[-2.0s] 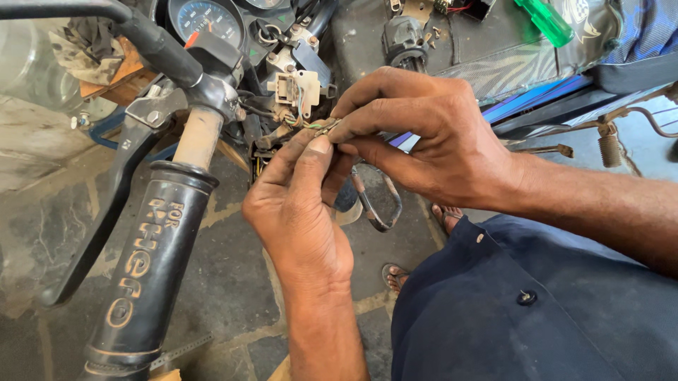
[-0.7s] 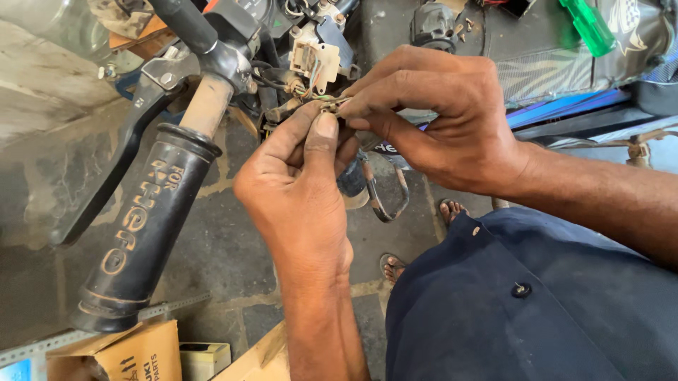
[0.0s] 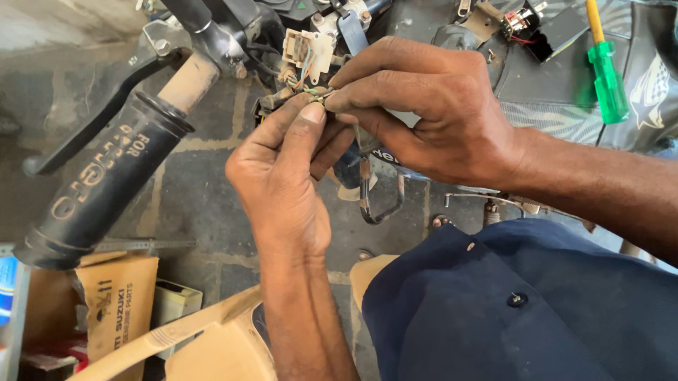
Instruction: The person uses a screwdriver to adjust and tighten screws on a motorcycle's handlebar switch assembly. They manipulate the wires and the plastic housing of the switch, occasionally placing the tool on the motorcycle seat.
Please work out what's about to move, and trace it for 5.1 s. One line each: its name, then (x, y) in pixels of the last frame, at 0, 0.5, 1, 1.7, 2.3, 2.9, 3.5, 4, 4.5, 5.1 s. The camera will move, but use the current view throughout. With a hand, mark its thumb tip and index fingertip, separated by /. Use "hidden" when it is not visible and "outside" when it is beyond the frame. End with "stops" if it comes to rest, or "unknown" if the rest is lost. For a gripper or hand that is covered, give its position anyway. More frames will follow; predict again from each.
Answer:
small wired handlebar switch assembly: (318, 95) (308, 94) (313, 94) (312, 86) (308, 90) (314, 125) (308, 132) (307, 125) (304, 124) (321, 119)
green screwdriver handle: (609, 84) (609, 84) (609, 84) (609, 84) (609, 84) (609, 84) (515, 124) (394, 176) (362, 195) (371, 191)
yellow-sleeved screwdriver shaft: (594, 19) (594, 19) (594, 19) (594, 19) (594, 19) (594, 19) (537, 40) (464, 67) (463, 216) (537, 149)
left hand: (310, 109)/(317, 96) (306, 108)/(308, 91) (315, 108)/(322, 91) (307, 100)/(312, 85) (298, 108)/(308, 92) (296, 136)/(310, 110) (289, 148)/(300, 127) (290, 142)/(299, 114) (292, 143)/(297, 129) (312, 138)/(315, 132)
right hand: (348, 111)/(334, 97) (338, 113)/(321, 99) (348, 114)/(326, 101) (342, 100)/(346, 85) (340, 109)/(336, 96) (581, 45)/(620, 4) (621, 13)/outside (423, 150)/(411, 109) (421, 221)/(386, 181) (429, 196)/(442, 214)

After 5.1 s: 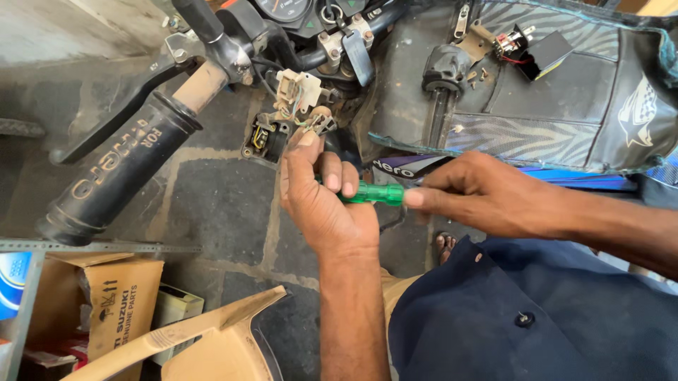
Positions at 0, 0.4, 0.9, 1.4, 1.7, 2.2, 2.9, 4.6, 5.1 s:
small wired handlebar switch assembly: (317, 123) (280, 87) (285, 64) (306, 65) (306, 71) (323, 105) (315, 126) (319, 137) (315, 138)
green screwdriver handle: (362, 193) (356, 153) (354, 135) (374, 136) (384, 136) (552, 182) (522, 74) hidden (409, 41)
yellow-sleeved screwdriver shaft: (512, 153) (561, 110) (570, 68) (517, 112) (494, 119) (528, 89) (408, 96) hidden (368, 83)
left hand: (308, 140)/(311, 135) (271, 104)/(280, 90) (277, 84)/(284, 58) (289, 79)/(300, 63) (293, 86)/(308, 76) (309, 119)/(312, 107) (302, 139)/(301, 127) (308, 143)/(308, 130) (302, 147)/(301, 138)
right hand: (418, 200)/(432, 219) (567, 86)/(537, 99) (650, 48)/(566, 62) (516, 107)/(510, 81) (497, 134)/(488, 105) (489, 94)/(484, 123) (466, 117)/(435, 84) unknown

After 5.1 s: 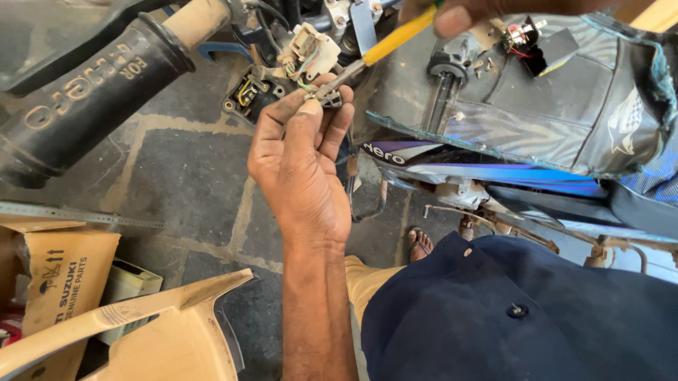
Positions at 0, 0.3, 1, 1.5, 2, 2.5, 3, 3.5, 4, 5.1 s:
small wired handlebar switch assembly: (324, 97) (323, 97) (322, 107) (325, 107) (311, 93) (316, 90) (326, 84) (323, 79) (327, 86) (311, 93)
green screwdriver handle: (439, 3) (441, 10) (435, 25) (431, 37) (489, 40) (507, 44) (504, 31) (502, 34) (501, 36) (477, 50)
yellow-sleeved screwdriver shaft: (390, 43) (386, 49) (373, 67) (363, 80) (378, 67) (384, 67) (386, 61) (376, 59) (383, 68) (373, 70)
left hand: (309, 106)/(308, 96) (310, 105)/(309, 97) (311, 114)/(310, 102) (312, 111)/(312, 99) (299, 109)/(299, 90) (304, 105)/(304, 86) (315, 100)/(311, 84) (311, 95)/(314, 77) (319, 99)/(314, 86) (305, 106)/(298, 91)

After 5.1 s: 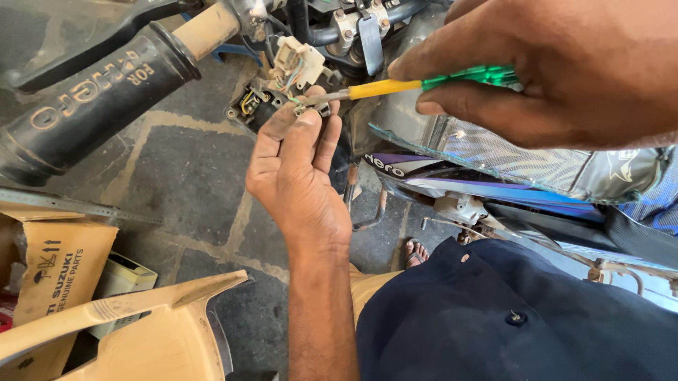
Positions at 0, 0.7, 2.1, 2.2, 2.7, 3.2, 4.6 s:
small wired handlebar switch assembly: (314, 106) (318, 101) (324, 109) (326, 111) (327, 108) (294, 104) (327, 106)
green screwdriver handle: (477, 76) (483, 70) (465, 48) (457, 53) (456, 31) (476, 87) (447, 83)
yellow-sleeved screwdriver shaft: (374, 89) (376, 84) (375, 89) (374, 90) (375, 83) (377, 89) (388, 87)
left hand: (306, 119)/(300, 103) (310, 109)/(306, 97) (322, 110)/(312, 98) (325, 112)/(315, 100) (327, 111)/(318, 97) (278, 120)/(284, 104) (312, 111)/(315, 101)
right hand: (439, 116)/(399, 81) (445, 107)/(407, 71) (443, 84)/(439, 64) (459, 80)/(417, 57) (475, 65)/(404, 58) (444, 113)/(414, 80) (455, 108)/(416, 70)

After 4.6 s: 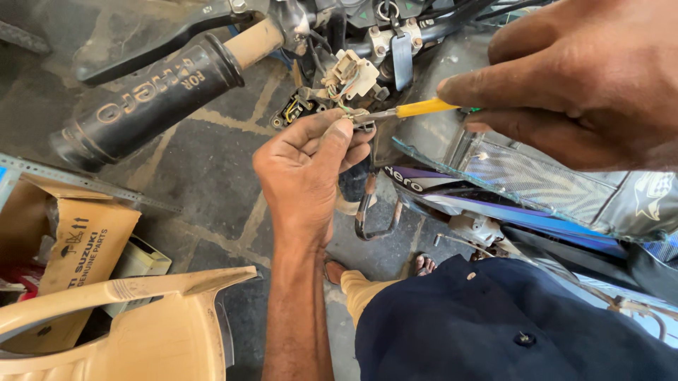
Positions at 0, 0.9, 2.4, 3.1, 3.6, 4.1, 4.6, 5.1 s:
small wired handlebar switch assembly: (357, 121) (361, 127) (319, 121) (316, 121) (310, 122) (312, 124) (310, 129) (312, 130)
green screwdriver handle: (475, 109) (515, 100) (493, 106) (487, 106) (486, 145) (461, 138) (433, 148) (468, 148)
yellow-sleeved screwdriver shaft: (417, 108) (417, 120) (390, 110) (386, 113) (380, 127) (375, 133) (378, 134) (379, 137)
left hand: (342, 124)/(346, 115) (347, 131)/(349, 120) (328, 129)/(315, 118) (320, 127)/(315, 112) (312, 130)/(310, 107) (317, 130)/(316, 109) (317, 133)/(314, 116) (319, 135)/(319, 121)
right hand: (481, 134)/(446, 94) (475, 139)/(455, 119) (459, 137)/(422, 95) (450, 137)/(415, 103) (443, 160)/(413, 121) (462, 177)/(412, 125) (441, 167)/(411, 127) (440, 169)/(409, 128)

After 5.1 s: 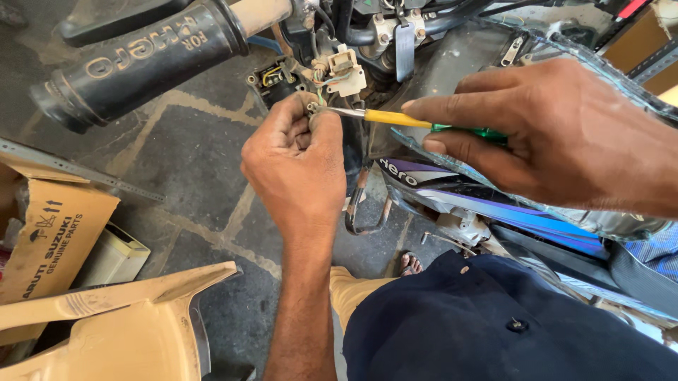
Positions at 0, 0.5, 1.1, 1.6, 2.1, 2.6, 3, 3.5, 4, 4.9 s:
small wired handlebar switch assembly: (317, 107) (320, 111) (321, 112) (321, 98) (322, 88) (335, 88) (356, 98) (360, 75) (355, 67) (359, 67)
green screwdriver handle: (477, 132) (471, 132) (468, 122) (538, 144) (586, 122) (600, 13) (576, 29) (565, 58) (563, 104) (562, 127)
yellow-sleeved screwdriver shaft: (387, 117) (387, 117) (388, 118) (452, 55) (510, 47) (460, 40) (481, 48) (420, 71) (453, 81) (434, 88)
left hand: (323, 112)/(324, 98) (325, 115)/(326, 101) (328, 116)/(327, 97) (326, 104)/(329, 90) (326, 96)/(330, 80) (315, 90)/(335, 77) (331, 99)/(350, 86) (333, 82)/(352, 67) (327, 75)/(344, 65) (333, 76)/(347, 62)
right hand: (447, 154)/(418, 109) (457, 152)/(421, 109) (438, 143)/(413, 110) (498, 85)/(476, 80) (564, 49)/(496, 29) (624, 22)/(545, 14) (617, 16)/(490, 59) (426, 69)/(419, 60) (412, 88)/(404, 65) (398, 97)/(400, 71)

